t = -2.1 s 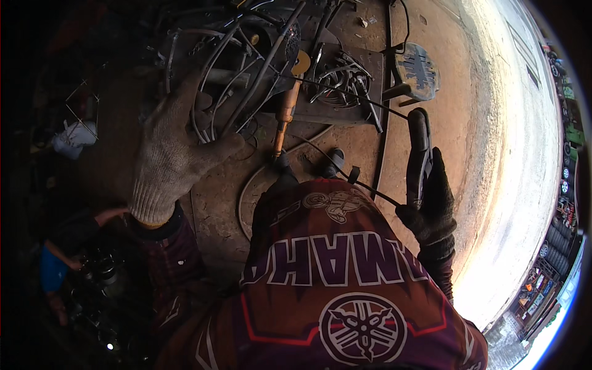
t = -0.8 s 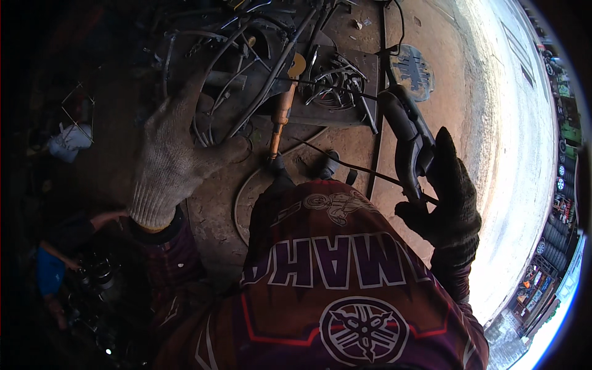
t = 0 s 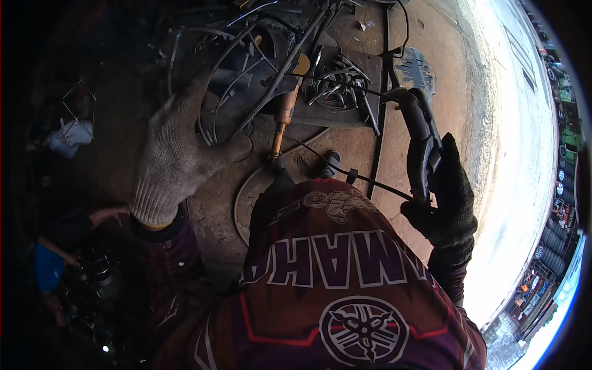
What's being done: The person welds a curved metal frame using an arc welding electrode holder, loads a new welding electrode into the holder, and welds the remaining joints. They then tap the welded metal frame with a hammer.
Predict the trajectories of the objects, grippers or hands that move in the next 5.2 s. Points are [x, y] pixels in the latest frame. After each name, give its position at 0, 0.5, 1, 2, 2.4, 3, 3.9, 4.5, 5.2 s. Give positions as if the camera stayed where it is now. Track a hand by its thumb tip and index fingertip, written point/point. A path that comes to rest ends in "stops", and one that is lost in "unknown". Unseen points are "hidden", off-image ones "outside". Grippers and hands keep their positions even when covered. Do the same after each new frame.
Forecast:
black welding electrode holder: [421, 143] [420, 141] [418, 142] [425, 147] [437, 147] [424, 150] [418, 147] [432, 141] [431, 147]
right hand: [404, 208]/[447, 139] [406, 205]/[447, 137] [410, 207]/[446, 136] [410, 213]/[453, 144] [419, 213]/[457, 147] [406, 217]/[449, 146] [410, 215]/[449, 141] [427, 190]/[430, 148] [416, 208]/[449, 142]

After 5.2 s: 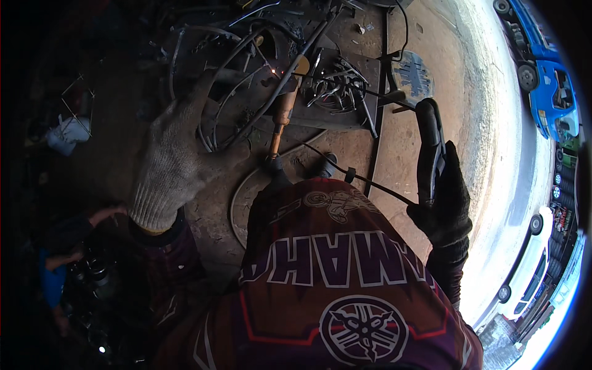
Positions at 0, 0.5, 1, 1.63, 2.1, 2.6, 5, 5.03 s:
curved metal rod frame: [255, 74] [256, 75] [257, 75] [258, 82] [265, 86] [270, 81] [274, 89] [276, 88]
left hand: [252, 146]/[217, 72] [251, 148]/[215, 72] [234, 149]/[214, 76] [251, 156]/[214, 82] [250, 148]/[230, 79] [254, 154]/[227, 77] [260, 153]/[236, 77] [263, 153]/[238, 77]
right hand: [415, 209]/[448, 146] [410, 211]/[442, 149] [402, 211]/[444, 148] [405, 214]/[447, 153] [413, 209]/[448, 153] [408, 211]/[444, 153] [412, 205]/[446, 149] [411, 206]/[445, 150]

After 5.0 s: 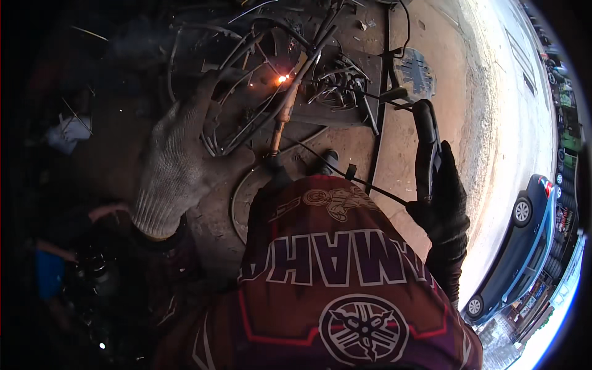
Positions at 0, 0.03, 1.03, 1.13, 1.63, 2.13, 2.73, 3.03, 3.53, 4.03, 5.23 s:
curved metal rod frame: [259, 83] [261, 82] [256, 83] [251, 87] [251, 105] [270, 100] [278, 100] [271, 108] [260, 119] stops
black welding electrode holder: [427, 148] [427, 148] [439, 144] [444, 143] [446, 151] [434, 150] [414, 145] [422, 143] [416, 130] [411, 117] [408, 114]
left hand: [247, 150]/[220, 73] [249, 150]/[222, 72] [244, 156]/[215, 84] [234, 157]/[201, 86] [232, 173]/[199, 95] [245, 163]/[219, 83] [275, 172]/[227, 85] [264, 182]/[219, 106] [240, 180]/[227, 133] [237, 180]/[226, 137] [236, 183]/[227, 138]
right hand: [409, 203]/[444, 145] [409, 204]/[444, 145] [410, 199]/[446, 145] [418, 192]/[449, 146] [427, 199]/[448, 153] [417, 197]/[438, 152] [398, 197]/[426, 141] [412, 194]/[428, 144] unknown

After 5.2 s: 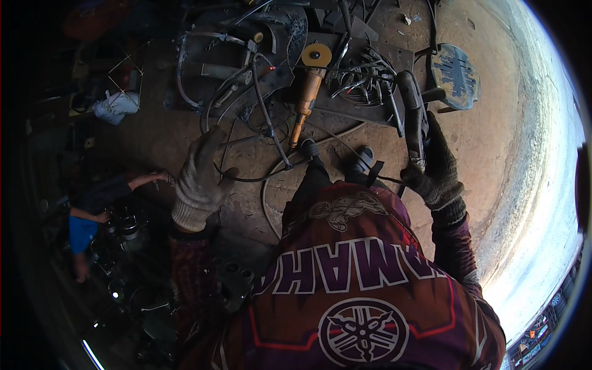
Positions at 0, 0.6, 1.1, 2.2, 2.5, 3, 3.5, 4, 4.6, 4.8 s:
curved metal rod frame: [252, 118] [252, 118] [251, 118] [247, 116] [224, 101] [210, 105] [206, 103] [209, 102] [190, 93] [181, 98]
black welding electrode holder: [413, 117] [413, 118] [414, 119] [429, 117] [449, 119] [452, 124] [454, 126] [462, 125] [458, 127] [460, 130]
left hand: [230, 171]/[219, 132] [232, 172]/[219, 129] [229, 168]/[219, 131] [229, 163]/[217, 128] [231, 161]/[202, 118] [176, 139]/[185, 121] [187, 151]/[184, 121] [174, 170]/[189, 113] [175, 158]/[160, 101] [176, 166]/[148, 102]
right hand: [403, 172]/[425, 114] [401, 175]/[429, 118] [403, 175]/[426, 116] [409, 167]/[437, 119] [428, 160]/[449, 124] [431, 158]/[450, 124] [439, 156]/[443, 134] [445, 153]/[450, 131] [441, 162]/[446, 137] [443, 163]/[448, 140]

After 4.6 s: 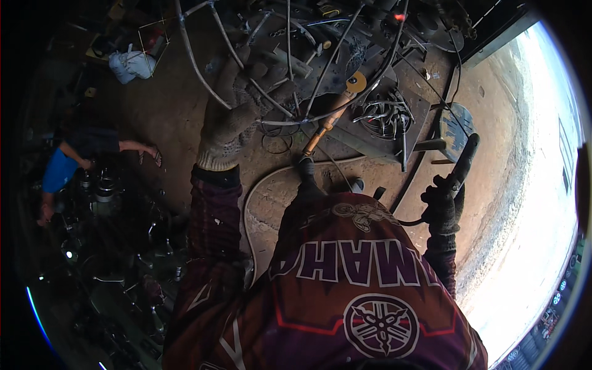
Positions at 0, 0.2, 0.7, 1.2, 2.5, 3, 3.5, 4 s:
curved metal rod frame: [290, 55] [294, 53] [291, 49] [289, 44] [298, 35] [303, 7] [306, 10] [315, 37]
black welding electrode holder: [462, 166] [463, 169] [464, 166] [464, 165] [463, 156] [455, 161] [453, 167] [450, 171]
left hand: [249, 103]/[249, 49] [257, 107]/[250, 41] [247, 105]/[248, 32] [227, 108]/[249, 42] [235, 84]/[266, 32] [289, 67]/outside [275, 71]/outside [300, 95]/[313, 47]
right hand: [446, 189]/[449, 174] [447, 191]/[450, 177] [445, 185]/[451, 174] [449, 183]/[454, 170] [446, 170]/[452, 162] [436, 173]/[443, 168] [433, 178]/[440, 173] [426, 187]/[437, 177]

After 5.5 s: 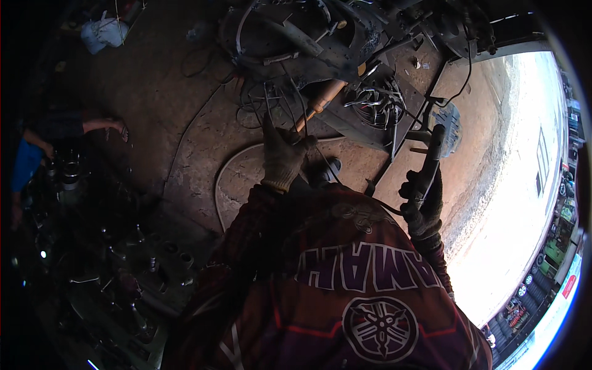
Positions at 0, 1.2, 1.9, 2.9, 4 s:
curved metal rod frame: [282, 111] [270, 103] [272, 113] [265, 118] [269, 117]
black welding electrode holder: [431, 159] [548, 84] outside hidden hidden
left hand: [316, 139]/[270, 115] [295, 139]/[256, 111] [300, 137]/[252, 122] [295, 150]/[250, 129] [296, 150]/[255, 125]
right hand: [404, 203]/[430, 161] [532, 57]/[538, 57] unknown

